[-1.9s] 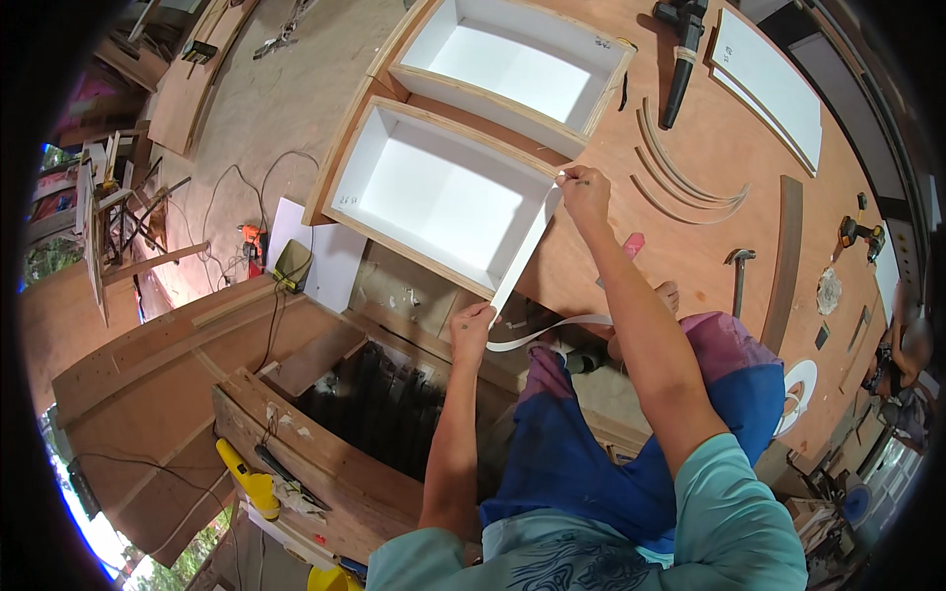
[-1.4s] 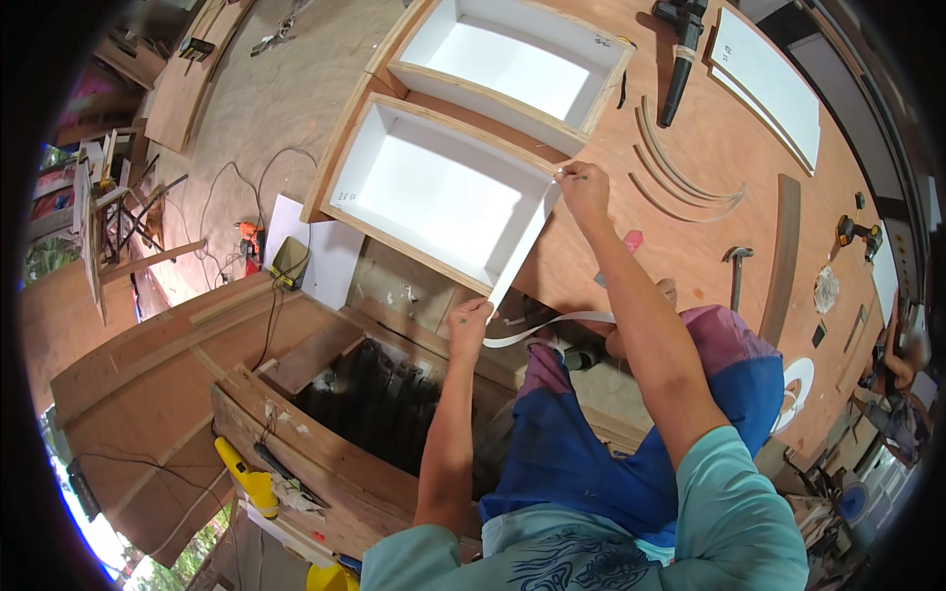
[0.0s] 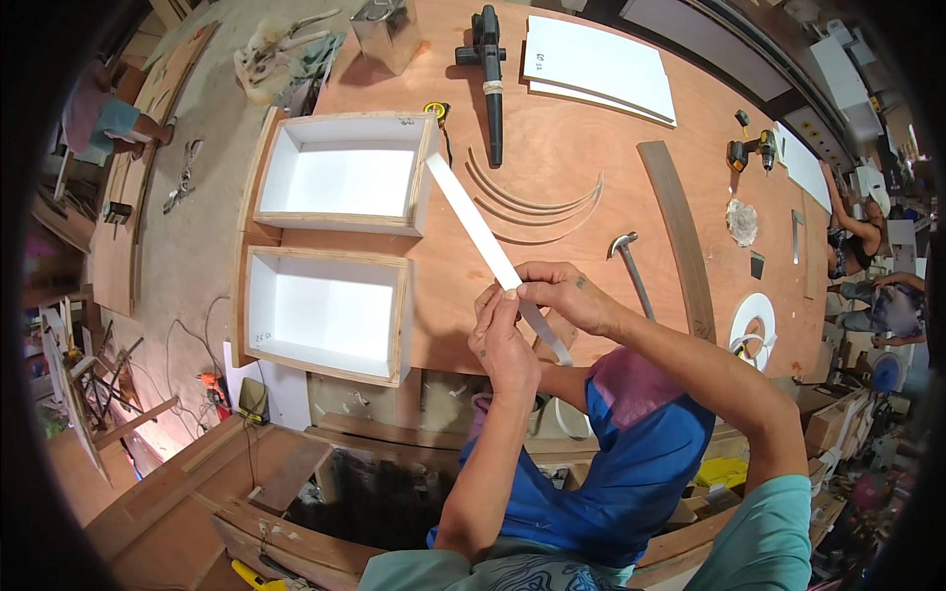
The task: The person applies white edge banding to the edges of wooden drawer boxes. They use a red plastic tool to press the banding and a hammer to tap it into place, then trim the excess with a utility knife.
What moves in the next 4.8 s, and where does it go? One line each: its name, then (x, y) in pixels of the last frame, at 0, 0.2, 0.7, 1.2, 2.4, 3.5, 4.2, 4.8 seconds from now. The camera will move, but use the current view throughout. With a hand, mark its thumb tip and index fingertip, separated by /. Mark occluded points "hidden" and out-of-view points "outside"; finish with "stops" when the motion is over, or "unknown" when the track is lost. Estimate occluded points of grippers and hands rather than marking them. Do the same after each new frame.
long white edge banding strip: (506, 278) (501, 273) (524, 269) (530, 325) (515, 294) (507, 298) (501, 302) (462, 296)
red-ended metal blade: (502, 296) (502, 296) (502, 296) (502, 296) (495, 330) (482, 299) (469, 291) (500, 298)
left hand: (507, 294)/(506, 281) (505, 292)/(505, 278) (538, 305)/(539, 292) (499, 341)/(509, 314) (491, 347)/(483, 337) (479, 312)/(471, 289) (476, 296)/(474, 293) (504, 296)/(495, 289)
right hand: (521, 291)/(502, 289) (516, 282)/(496, 284) (550, 281)/(552, 284) (563, 322)/(562, 318) (555, 292)/(551, 291) (534, 297)/(528, 297) (527, 304)/(527, 303) (533, 299)/(528, 299)

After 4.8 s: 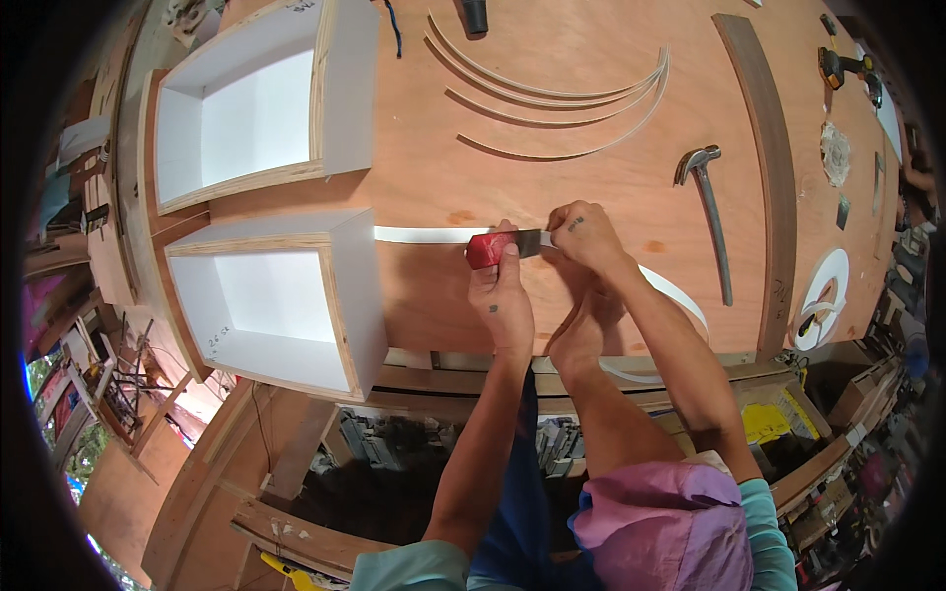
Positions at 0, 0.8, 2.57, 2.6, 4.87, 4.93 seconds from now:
long white edge banding strip: (451, 235) (444, 235) (476, 236) (476, 237) (496, 236) (497, 238)
red-ended metal blade: (503, 247) (483, 249) (516, 258) (516, 258) (547, 266) (548, 267)
left hand: (509, 245)/(495, 229) (481, 247)/(472, 232) (521, 256)/(519, 238) (521, 256)/(519, 238) (553, 265)/(540, 239) (560, 267)/(545, 240)
right hand: (557, 235)/(549, 234) (553, 242)/(553, 241) (565, 228)/(563, 213) (565, 228)/(563, 213) (565, 253)/(571, 243) (557, 268)/(566, 253)

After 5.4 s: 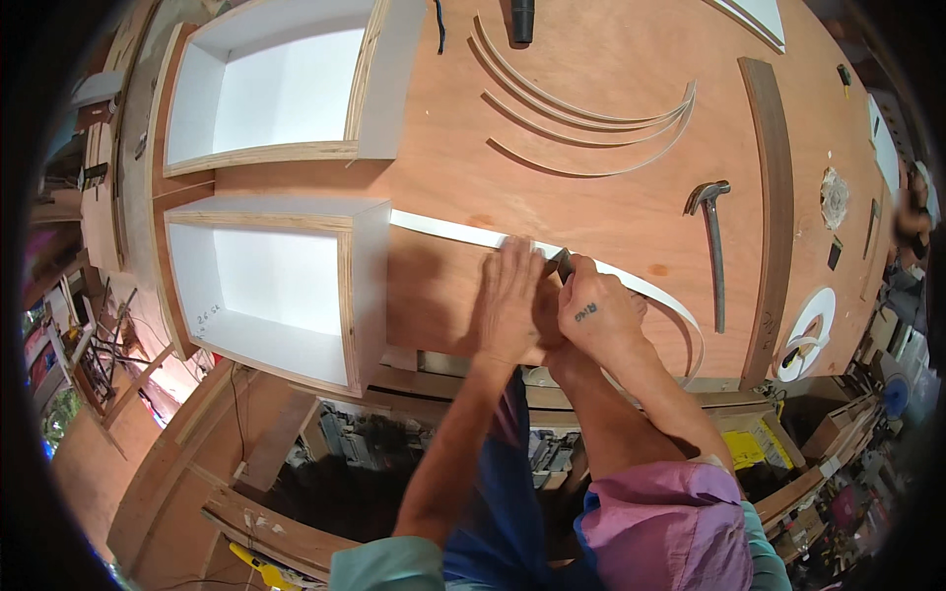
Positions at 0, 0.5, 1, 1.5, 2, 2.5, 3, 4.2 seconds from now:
long white edge banding strip: (485, 238) (515, 247) (479, 242) (519, 251) stops
red-ended metal blade: (563, 266) (563, 274) (562, 274) (565, 271) (571, 268) (576, 283) stops
claw hammer: (715, 247) (715, 247) (715, 247) (715, 247) (715, 247) (704, 224) (649, 336) (705, 228)
left hand: (534, 291)/(532, 248) (479, 268)/(485, 241) (534, 281)/(533, 256) (571, 296)/(557, 269) (569, 294)/(554, 266) (564, 302)/(553, 263) (563, 296)/(554, 259) (559, 274)/(551, 259)
right hand: (563, 281)/(570, 266) (585, 284)/(587, 268) (590, 280)/(589, 268) (580, 286)/(582, 272) (575, 287)/(579, 263) (704, 237)/(714, 229) (659, 373)/(657, 351) (703, 245)/(713, 226)

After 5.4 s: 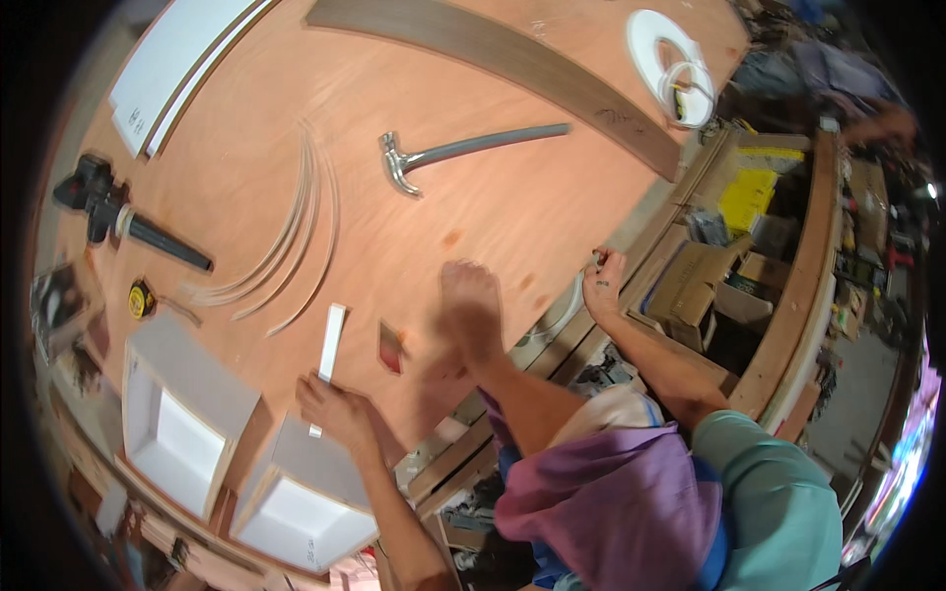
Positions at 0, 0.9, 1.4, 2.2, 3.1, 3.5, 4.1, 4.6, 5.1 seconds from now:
long white edge banding strip: (569, 310) (584, 292) (692, 82) (660, 143) (872, 123) (840, 47) (805, 54) hidden hidden
short white edge banding piece: (328, 355) hidden hidden (663, 59) (601, 2) hidden hidden hidden hidden
left hand: (332, 386)/(311, 369) (395, 355)/(379, 344) (452, 306)/(427, 300) (653, 90)/(651, 87) (645, 65)/(628, 53) unknown
right hand: (590, 270)/(598, 249) (560, 346)/(556, 351) (673, 98)/(660, 100) (617, 121)/(614, 100) unknown

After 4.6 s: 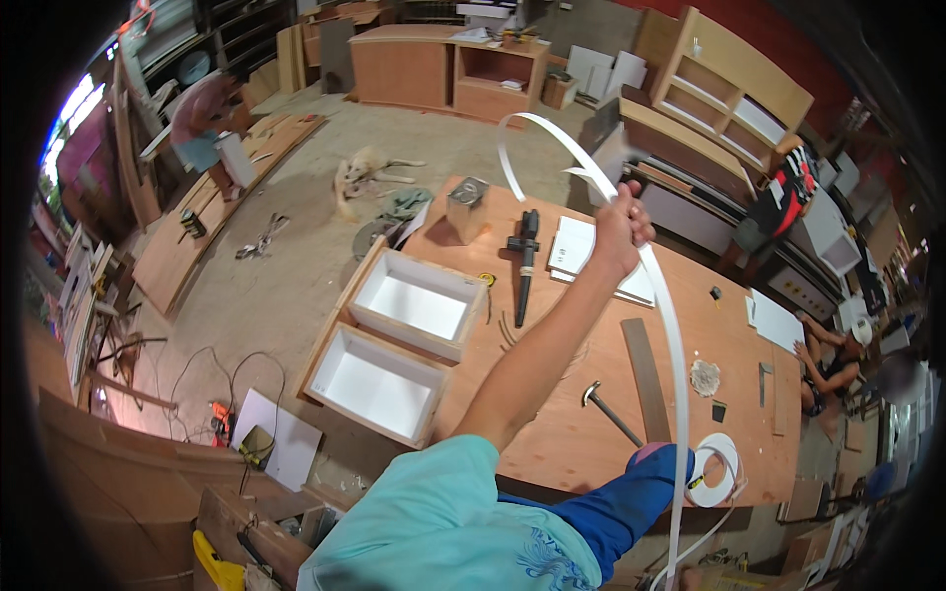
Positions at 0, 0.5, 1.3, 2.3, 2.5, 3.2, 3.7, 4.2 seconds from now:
long white edge banding strip: (668, 318) (628, 390) (557, 361) (554, 356) (548, 364) (603, 358) (599, 363) (604, 382)
short white edge banding piece: (594, 180) (606, 315) (413, 288) (529, 317) (529, 325) (578, 328) (576, 335) (560, 342)
left hand: (624, 182)/(637, 186) (602, 302)/(621, 306) (405, 270)/(425, 262) (546, 334)/(547, 321) (546, 339)/(535, 319) (579, 326)/(554, 263) (579, 333)/(557, 271) (541, 333)/(531, 285)
right hand: (689, 556)/(688, 556) (636, 419)/(629, 426) (701, 427)/(706, 428) (570, 363)/(561, 355) (550, 374)/(550, 351) (601, 379)/(592, 363) (592, 386)/(588, 365) (597, 396)/(591, 392)

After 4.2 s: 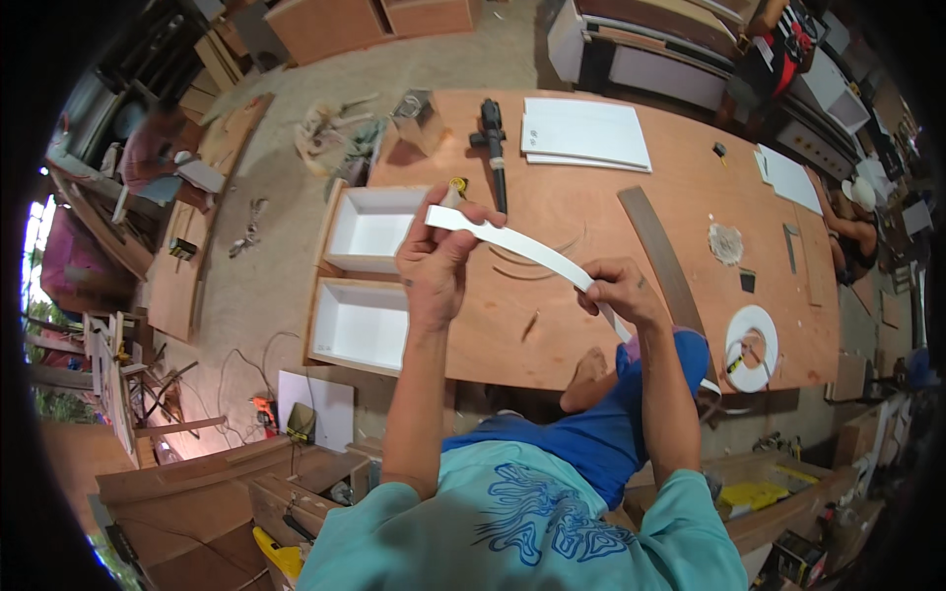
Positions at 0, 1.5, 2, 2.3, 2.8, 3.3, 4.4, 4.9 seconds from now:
long white edge banding strip: (576, 276) (580, 279) (560, 310) (548, 326) (601, 353) (598, 344) (535, 338) (534, 339)
short white edge banding piece: (510, 239) (539, 258) (526, 306) (515, 326) (496, 340) (485, 333) (501, 337) (499, 336)
left hand: (470, 236)/(446, 183) (518, 255)/(532, 241) (504, 303)/(507, 286) (487, 324)/(490, 323) (486, 338)/(474, 336) (496, 340)/(495, 328) stops
right hand: (581, 293)/(574, 289) (592, 290)/(591, 296) (576, 314)/(581, 320) (557, 329)/(560, 330) (531, 343)/(527, 342) (520, 337)/(521, 336) (554, 339)/(553, 339) (554, 339)/(553, 340)

